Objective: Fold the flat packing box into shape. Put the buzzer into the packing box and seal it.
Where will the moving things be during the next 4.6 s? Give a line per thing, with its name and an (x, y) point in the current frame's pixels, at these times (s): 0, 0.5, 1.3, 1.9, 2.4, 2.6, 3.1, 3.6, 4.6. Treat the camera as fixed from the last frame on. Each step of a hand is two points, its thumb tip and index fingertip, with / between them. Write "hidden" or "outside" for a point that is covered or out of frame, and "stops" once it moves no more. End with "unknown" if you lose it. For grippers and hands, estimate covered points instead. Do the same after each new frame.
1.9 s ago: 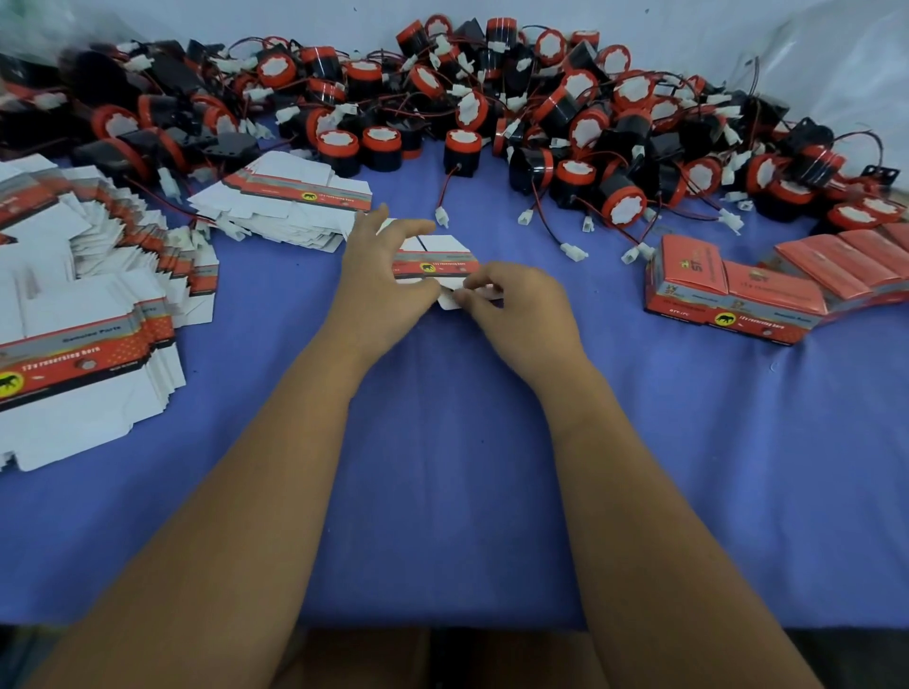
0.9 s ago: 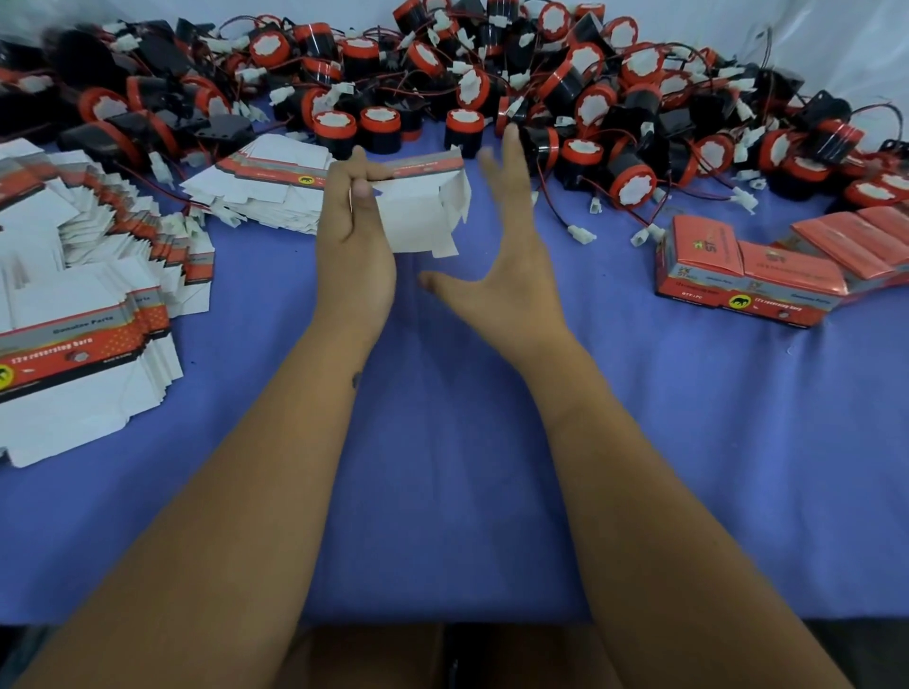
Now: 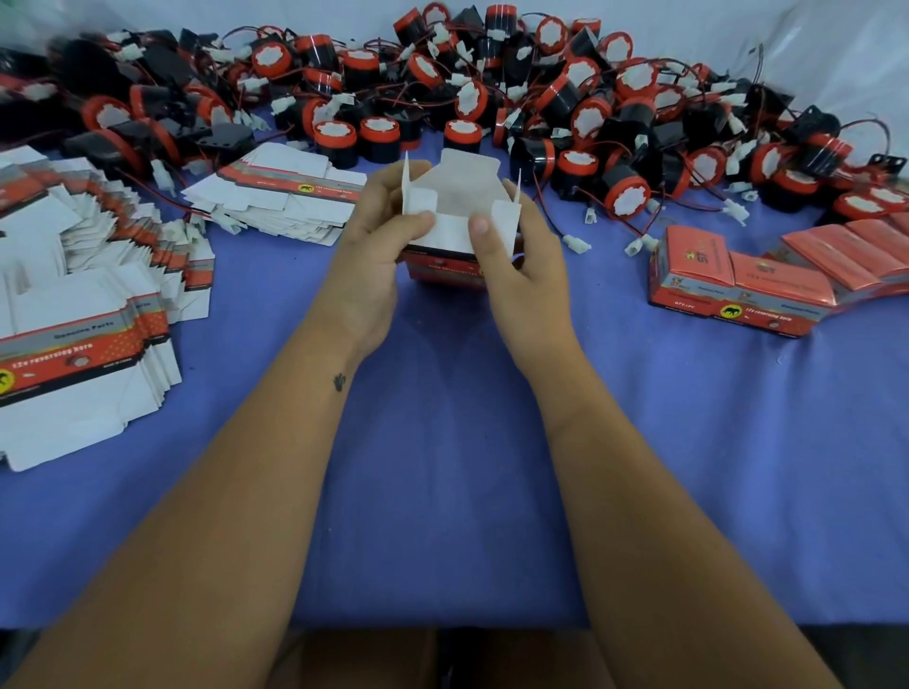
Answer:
red and white packing box: (459, 232) (464, 243) (454, 250) (452, 256) (452, 248) (463, 260) (414, 226) (410, 217) (403, 215)
left hand: (423, 220)/(429, 173) (401, 181)/(446, 176) (411, 213)/(434, 186) (424, 235)/(447, 201) (411, 212)/(441, 197) (420, 193)/(411, 171) (456, 243)/(348, 148) (443, 239)/(381, 198) (441, 235)/(383, 219)
right hand: (474, 214)/(479, 182) (482, 238)/(485, 218) (475, 231)/(459, 195) (461, 244)/(458, 216) (496, 220)/(479, 238) (494, 234)/(469, 217) (530, 214)/(538, 186) (669, 121)/(725, 134) (533, 266)/(565, 220)

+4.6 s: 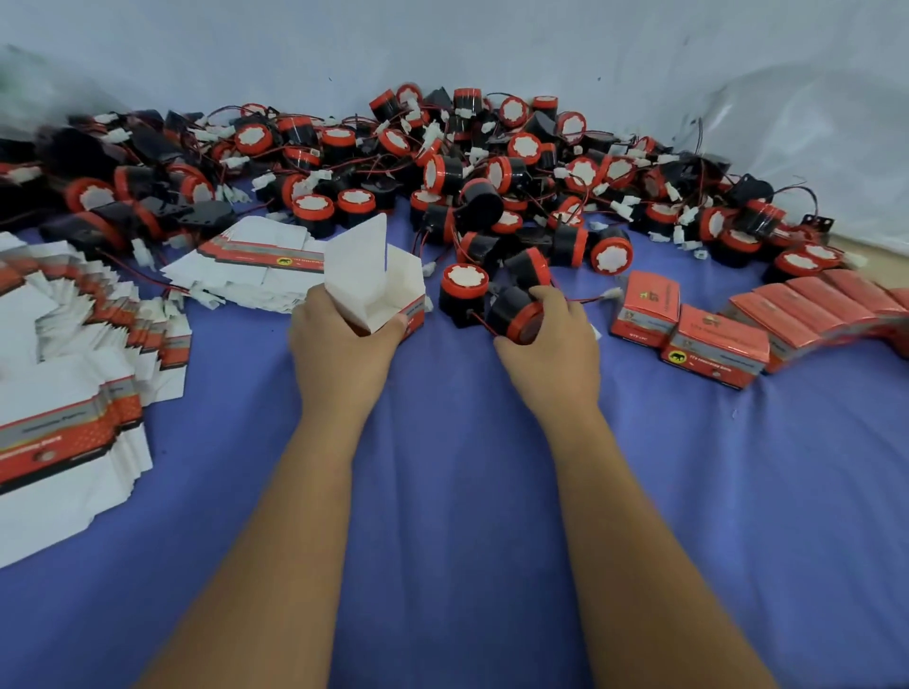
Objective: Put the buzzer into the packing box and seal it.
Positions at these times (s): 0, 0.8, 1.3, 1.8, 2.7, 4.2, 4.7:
red and white packing box: (376, 291) (414, 299) (428, 312) (429, 312) (440, 344) (437, 340) (433, 341)
red and black wired buzzer: (514, 315) (422, 313) (426, 315) (418, 336) (419, 343) (417, 337) (410, 333)
left hand: (413, 309)/(357, 295) (423, 356)/(409, 310) (436, 360)/(417, 300) (431, 362)/(416, 306) (434, 334)/(422, 305) (434, 331)/(411, 299) (443, 312)/(420, 302)
right hand: (502, 333)/(529, 288) (410, 337)/(431, 295) (403, 326)/(459, 323) (419, 324)/(446, 351) (474, 272)/(437, 292) (451, 331)/(448, 326) (453, 338)/(454, 300)

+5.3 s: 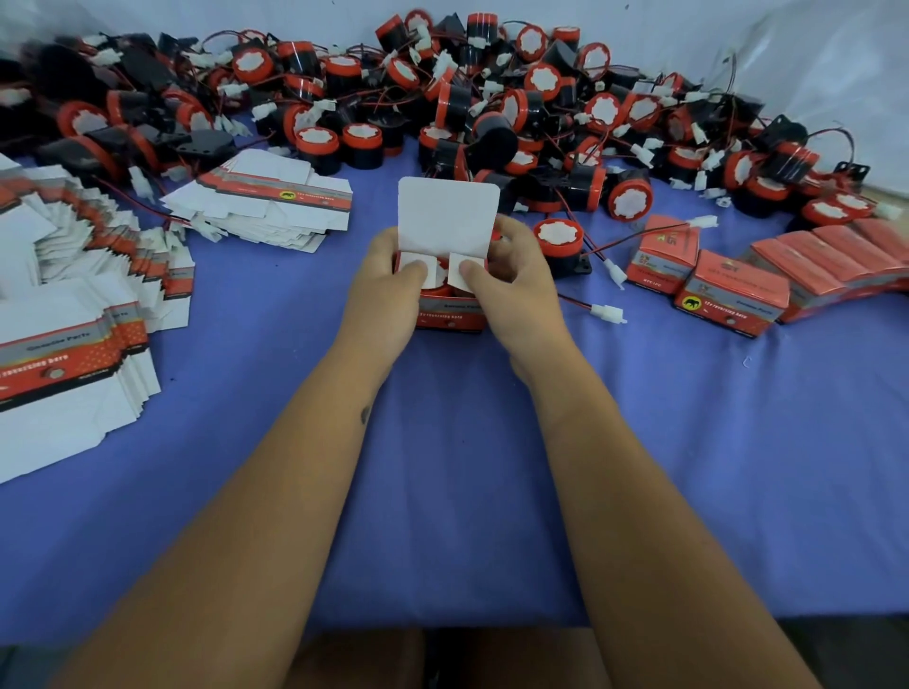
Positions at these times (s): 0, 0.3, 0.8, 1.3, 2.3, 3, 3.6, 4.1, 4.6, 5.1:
red and white packing box: (446, 277) (445, 290) (444, 288) (436, 286) (430, 286) (438, 278) (440, 274) (477, 310) (708, 299) (678, 262)
left hand: (413, 264)/(424, 231) (424, 255)/(424, 245) (403, 257)/(434, 247) (419, 298)/(447, 251) (396, 282)/(435, 246) (406, 270)/(410, 239) (410, 288)/(407, 272) (436, 270)/(450, 275) (578, 341)/(591, 315) (444, 241)/(479, 235)
right hand: (466, 267)/(479, 221) (468, 271)/(453, 257) (460, 275)/(444, 253) (440, 304)/(448, 249) (462, 279)/(457, 250) (473, 274)/(469, 247) (456, 299)/(463, 278) (460, 319)/(479, 279) (680, 291)/(713, 277) (530, 246)/(553, 198)

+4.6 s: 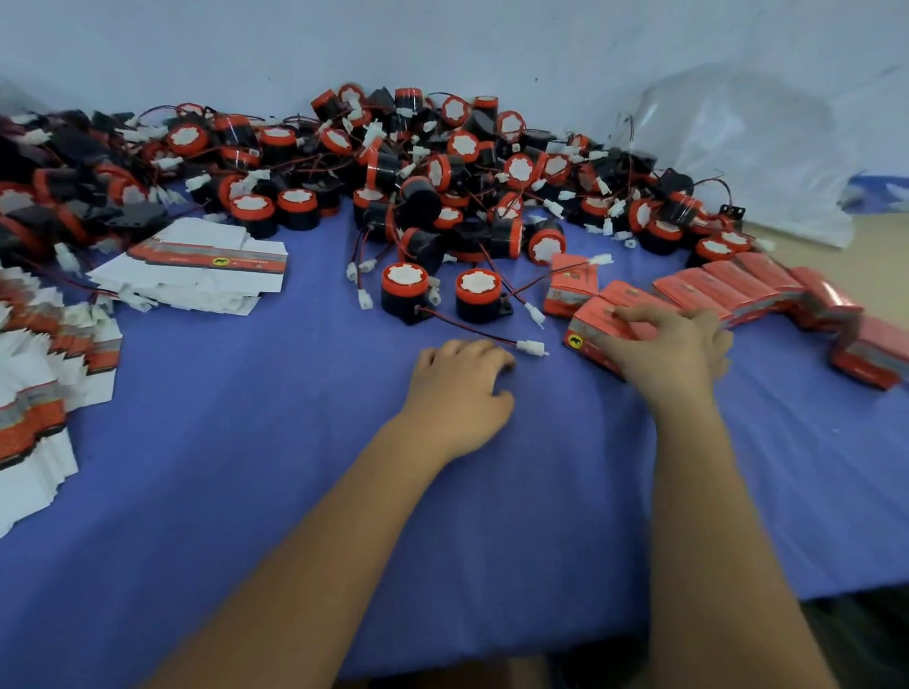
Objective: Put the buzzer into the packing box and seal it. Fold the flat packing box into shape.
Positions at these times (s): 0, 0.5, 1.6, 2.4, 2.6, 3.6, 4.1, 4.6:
red and white packing box: (608, 335) (580, 305) stops
red and white packing box: (206, 256) (206, 256) (315, 328) (362, 321) (341, 312) (369, 309) (379, 319) (379, 321)
left hand: (501, 381)/(513, 356) (367, 300)/(398, 293) (288, 328)/(286, 318) (341, 323)/(351, 251) (297, 279)/(327, 274) (359, 275)/(338, 261) (317, 267)/(338, 245) (337, 298)/(349, 263)
right hand: (588, 329)/(616, 314) (449, 298)/(467, 255) (335, 374)/(334, 329) (408, 298)/(400, 310) (384, 305)/(370, 300) (384, 285)/(387, 277) (398, 314)/(393, 284) (403, 292)/(377, 268)

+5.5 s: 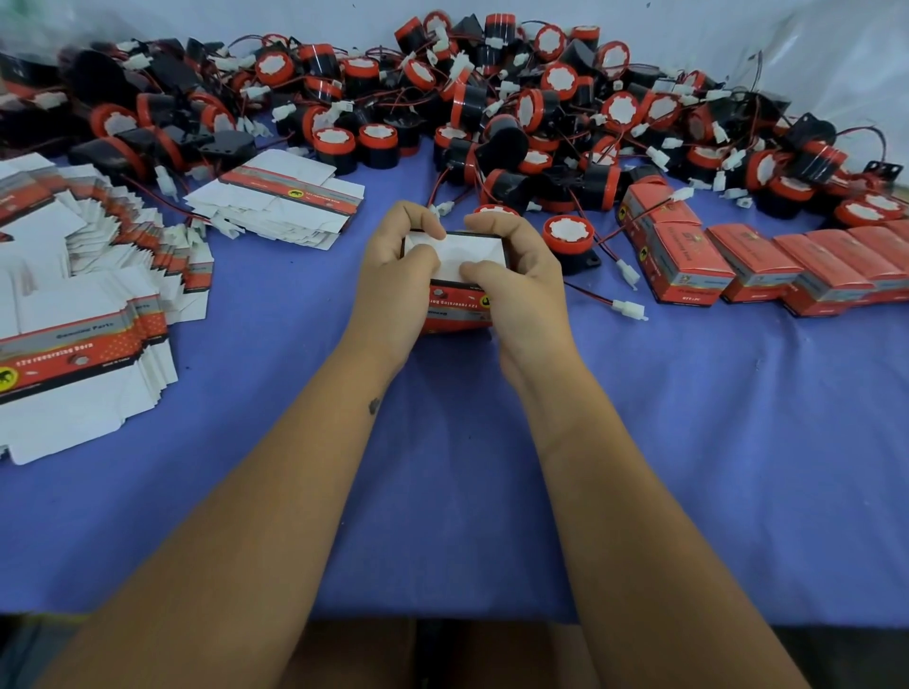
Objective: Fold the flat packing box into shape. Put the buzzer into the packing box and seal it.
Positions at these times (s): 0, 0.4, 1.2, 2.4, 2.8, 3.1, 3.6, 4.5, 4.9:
red and white packing box: (454, 280) (458, 278) (473, 264) (445, 246) (455, 248) (450, 245) (429, 241) (443, 250) (426, 241)
red and black wired buzzer: (568, 240) (568, 240) (568, 240) (566, 236) (558, 249) (598, 216) (469, 239) (441, 259) (420, 247)
left hand: (430, 259)/(447, 232) (438, 263)/(448, 223) (425, 211)/(421, 179) (457, 285)/(371, 171) (445, 295)/(432, 227) (460, 292)/(427, 226) (459, 282)/(427, 231) (452, 304)/(442, 238) (454, 266)/(408, 217)
right hand: (467, 275)/(464, 224) (488, 237)/(465, 220) (533, 214)/(509, 187) (558, 253)/(593, 201) (542, 258)/(565, 243) (559, 221)/(613, 206) (449, 269)/(475, 221) (439, 277)/(450, 264) (495, 256)/(504, 296)

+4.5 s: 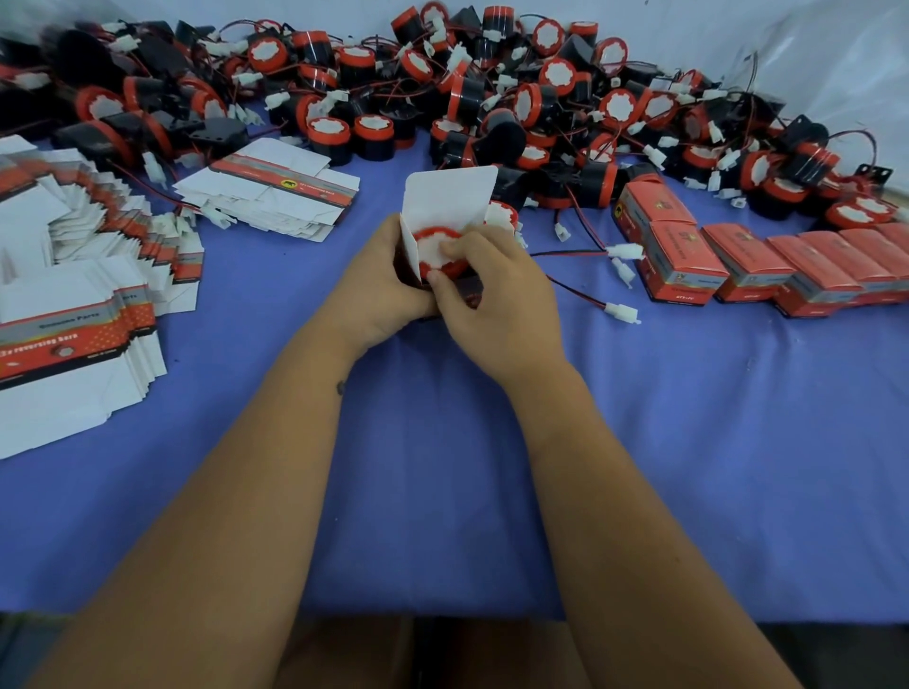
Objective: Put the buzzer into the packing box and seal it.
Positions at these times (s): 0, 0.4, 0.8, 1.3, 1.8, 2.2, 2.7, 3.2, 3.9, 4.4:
red and white packing box: (440, 244) (423, 235) (451, 258) (437, 254) (461, 281) (458, 277) (461, 277) (451, 267) stops
red and black wired buzzer: (439, 253) (418, 241) (438, 255) (417, 252) (443, 278) (444, 280) (443, 280) (436, 270) (439, 272) (428, 270)
left hand: (449, 299)/(439, 232) (451, 261)/(405, 209) (463, 276)/(437, 227) (440, 248)/(426, 216) (464, 272)/(466, 220) (458, 274)/(455, 218) (469, 283)/(465, 217) (443, 255)/(414, 205) (432, 228)/(436, 221) (406, 211)/(453, 221)
right hand: (436, 272)/(447, 259) (493, 251)/(502, 291) (564, 221)/(559, 213) (464, 256)/(436, 259) (497, 209)/(485, 231) (496, 239)/(492, 219) (502, 230)/(500, 229) (492, 254)/(491, 236) (470, 247)/(474, 273) (468, 255)/(455, 259)

